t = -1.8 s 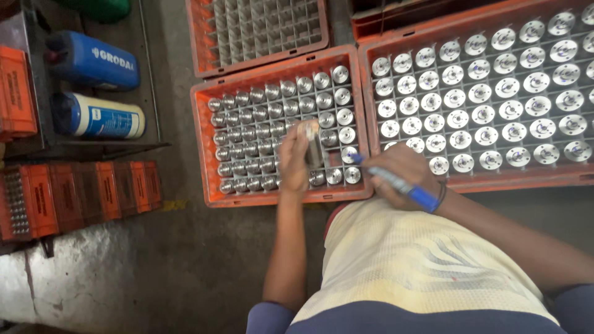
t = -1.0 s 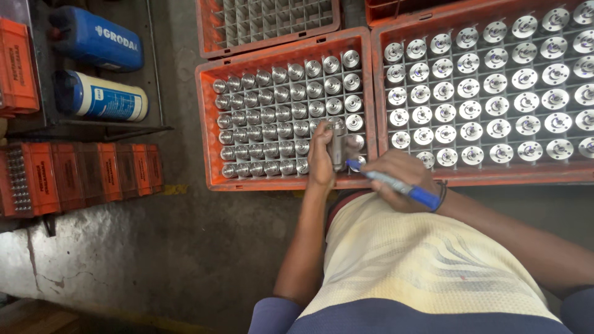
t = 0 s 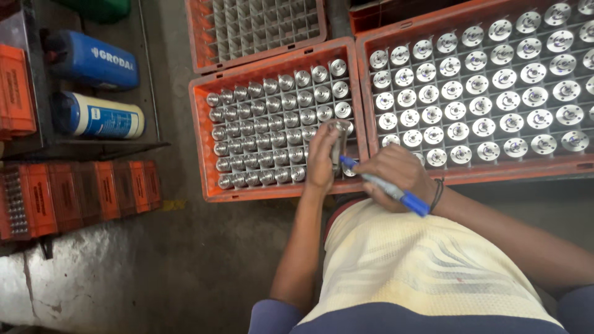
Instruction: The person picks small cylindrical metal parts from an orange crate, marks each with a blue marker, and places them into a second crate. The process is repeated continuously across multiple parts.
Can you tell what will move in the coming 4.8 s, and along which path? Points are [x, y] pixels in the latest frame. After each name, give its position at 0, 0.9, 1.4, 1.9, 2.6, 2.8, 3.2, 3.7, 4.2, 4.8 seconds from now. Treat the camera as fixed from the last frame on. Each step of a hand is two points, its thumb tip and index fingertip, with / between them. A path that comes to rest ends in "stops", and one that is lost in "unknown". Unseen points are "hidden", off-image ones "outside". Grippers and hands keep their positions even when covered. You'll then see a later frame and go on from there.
blue marker: [385, 186] [405, 178] [406, 173] [402, 177] [393, 176] [392, 181] [403, 175] [393, 190] [385, 191] [421, 167]
slim metal cylinder: [333, 170] [333, 170] [333, 170] [320, 161] [338, 153] [332, 157] [333, 168] stops
slim metal cylinder: [351, 168] [351, 168] [351, 168] [351, 168] [351, 168] [351, 168] [351, 168] [325, 146] [341, 154] [350, 169]
left hand: [335, 130]/[347, 121] [343, 161]/[340, 143] [319, 147]/[309, 146] [320, 158]/[317, 142] [335, 137]/[337, 128] [331, 143]/[336, 140] [345, 170]/[332, 165] [314, 134]/[328, 131] [343, 135]/[339, 129] [336, 166]/[340, 159]
right hand: [367, 181]/[361, 168] [384, 171]/[379, 159] [384, 167]/[378, 155] [380, 173]/[374, 161] [369, 178]/[363, 169] [370, 179]/[365, 169] [383, 169]/[376, 158] [375, 181]/[368, 171] [371, 180]/[365, 172] [399, 160]/[394, 148]

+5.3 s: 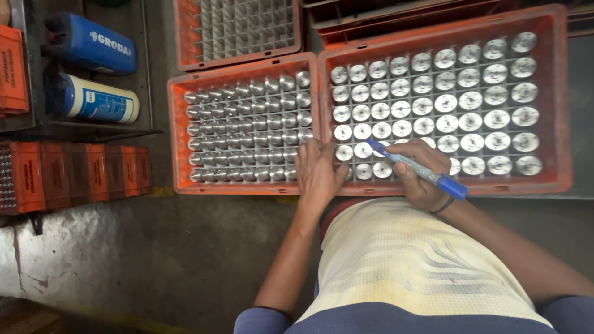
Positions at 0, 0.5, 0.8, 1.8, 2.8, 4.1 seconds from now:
blue marker: [417, 168] [438, 188] [417, 189] [437, 174] [457, 166] [387, 190]
thick metal cylinder: [338, 153] [327, 155] [361, 155] [331, 155] [325, 164] [336, 156]
left hand: [344, 168]/[334, 148] [310, 157]/[310, 137] [342, 145]/[358, 139] [321, 155]/[317, 148] [306, 163]/[326, 155] [323, 153]/[339, 148]
right hand: [397, 160]/[391, 148] [414, 181]/[407, 169] [398, 187]/[391, 179] [414, 168]/[406, 158] [435, 159]/[427, 150] [361, 183]/[358, 173]

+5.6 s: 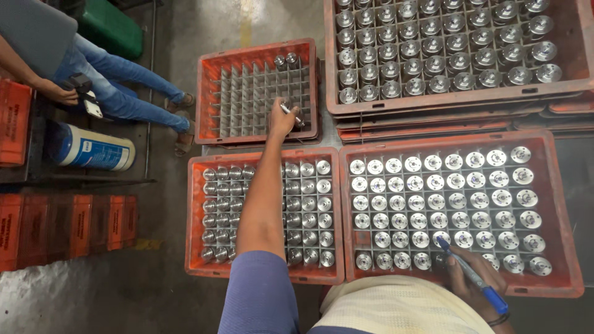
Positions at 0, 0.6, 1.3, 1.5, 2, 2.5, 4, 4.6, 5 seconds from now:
blue marker: [471, 274] [466, 276] hidden hidden hidden [490, 278] [462, 229] [442, 261] [442, 259]
thick metal cylinder: [291, 114] [305, 128] [305, 128] [305, 128] [305, 128] [305, 128] hidden hidden hidden
thick metal cylinder: [362, 221] [362, 221] [362, 221] [362, 221] [362, 221] [369, 234] hidden hidden hidden
thick metal cylinder: [381, 221] [381, 221] [381, 221] [381, 221] [381, 221] hidden [354, 216] [374, 223] [358, 211]
left hand: [303, 100]/[288, 91] [288, 112]/[287, 107] [336, 217]/[337, 203] [326, 215]/[329, 205] [340, 223]/[326, 201] [339, 213]/[351, 206] [349, 218]/[335, 203] [358, 204]/[364, 197] [360, 206]/[349, 196]
right hand: [451, 257]/[454, 248] [446, 258]/[450, 247] [571, 262]/[548, 253] [582, 303]/[571, 289] outside [452, 264]/[452, 258] [446, 233]/[433, 221] [413, 262]/[408, 252] [416, 254]/[410, 243]

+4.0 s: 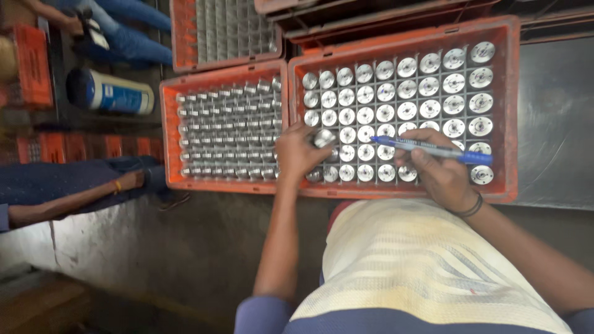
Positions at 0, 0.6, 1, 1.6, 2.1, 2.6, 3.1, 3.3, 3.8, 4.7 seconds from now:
blue marker: [432, 149] [401, 178] [403, 177] [422, 174] [401, 184] [427, 169] [415, 187] [414, 180] [411, 185] [437, 164]
thick metal cylinder: [323, 139] [344, 147] [327, 134] hidden hidden hidden hidden [329, 135] stops
thick metal cylinder: [347, 135] [347, 135] [347, 135] [334, 128] [357, 140] [340, 136] hidden hidden hidden [345, 133]
thick metal cylinder: [367, 134] [367, 134] [367, 134] [367, 134] [367, 134] [367, 134] [357, 124] [375, 132] [370, 137] hidden
thick metal cylinder: [386, 132] [386, 132] [386, 132] [386, 132] [386, 132] [386, 132] [386, 132] hidden hidden [392, 120]
left hand: [328, 145]/[316, 131] [336, 131]/[345, 124] [337, 132]/[329, 123] [336, 134]/[335, 114] [355, 123]/[360, 118] [347, 143]/[337, 123] [349, 116]/[360, 108] [361, 111]/[374, 108] [366, 119]/[369, 114] [392, 95]/[400, 100]
right hand: [414, 154]/[404, 142] [374, 180]/[368, 170] [379, 174]/[373, 162] [394, 165]/[394, 155] [384, 174]/[381, 162] [403, 159]/[402, 147] [398, 174]/[396, 163] [393, 169]/[393, 157] [394, 177]/[392, 165] [411, 161]/[411, 148]

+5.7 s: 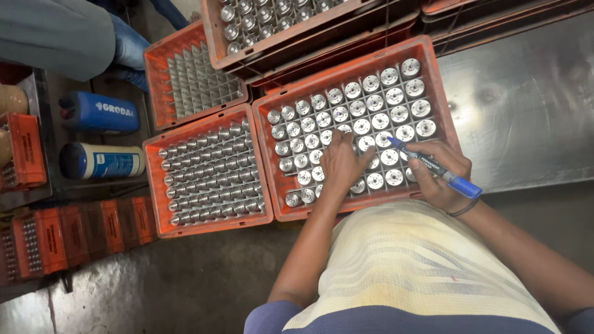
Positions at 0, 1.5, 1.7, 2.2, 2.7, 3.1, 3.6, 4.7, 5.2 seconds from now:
blue marker: [434, 167] [402, 181] [402, 186] [426, 178] [429, 173] [400, 185] [402, 186] [411, 178] [412, 172]
thick metal cylinder: [362, 126] hidden hidden hidden [355, 126] [363, 138] [359, 139] hidden hidden
thick metal cylinder: [357, 109] [357, 109] [357, 109] [357, 109] [357, 109] [357, 109] [357, 109] [363, 139] [352, 115]
left hand: [373, 152]/[353, 142] [351, 125]/[360, 117] [350, 123]/[365, 121] [366, 151]/[358, 137] [358, 135]/[343, 122] [352, 120]/[365, 122] [359, 125]/[360, 128] [354, 119]/[370, 121] [361, 119]/[347, 108]
right hand: [411, 159]/[412, 147] [383, 178]/[381, 167] [380, 183]/[377, 172] [402, 169]/[401, 158] [405, 165]/[406, 154] [383, 175]/[382, 164] [384, 181]/[381, 169] [386, 176]/[383, 166] [390, 168]/[389, 156]

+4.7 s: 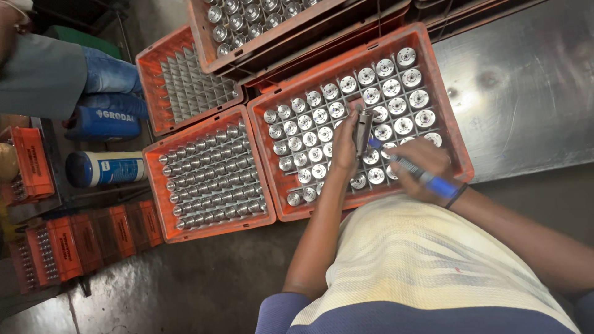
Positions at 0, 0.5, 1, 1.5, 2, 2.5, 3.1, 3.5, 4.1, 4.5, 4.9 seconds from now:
blue marker: [413, 169] [415, 163] [417, 162] [399, 178] [406, 169] [415, 159] [425, 151] [392, 159] [391, 170] [408, 151] [409, 153]
thick metal cylinder: [363, 131] [351, 108] stops
thick metal cylinder: [348, 84] [348, 84] [342, 81] [365, 127] [357, 121] [331, 89] [332, 89] [344, 121] [349, 123] [340, 92] [340, 92]
left hand: [352, 111]/[369, 112] [360, 111]/[346, 101] [350, 82]/[333, 72] [351, 106]/[368, 110] [353, 105]/[360, 103] [354, 88]/[325, 82] [341, 91]/[322, 80] [330, 105]/[348, 109] [347, 110]/[354, 100] [341, 110]/[316, 94] [298, 85]/[295, 91]
right hand: [388, 169]/[384, 159] [391, 160]/[390, 148] [394, 157]/[392, 145] [385, 165]/[383, 156] [386, 165]/[384, 154] [393, 155]/[391, 144] [404, 148]/[400, 137] [373, 160]/[368, 149] [375, 166]/[372, 154] [387, 147]/[385, 135] [387, 147]/[385, 135]

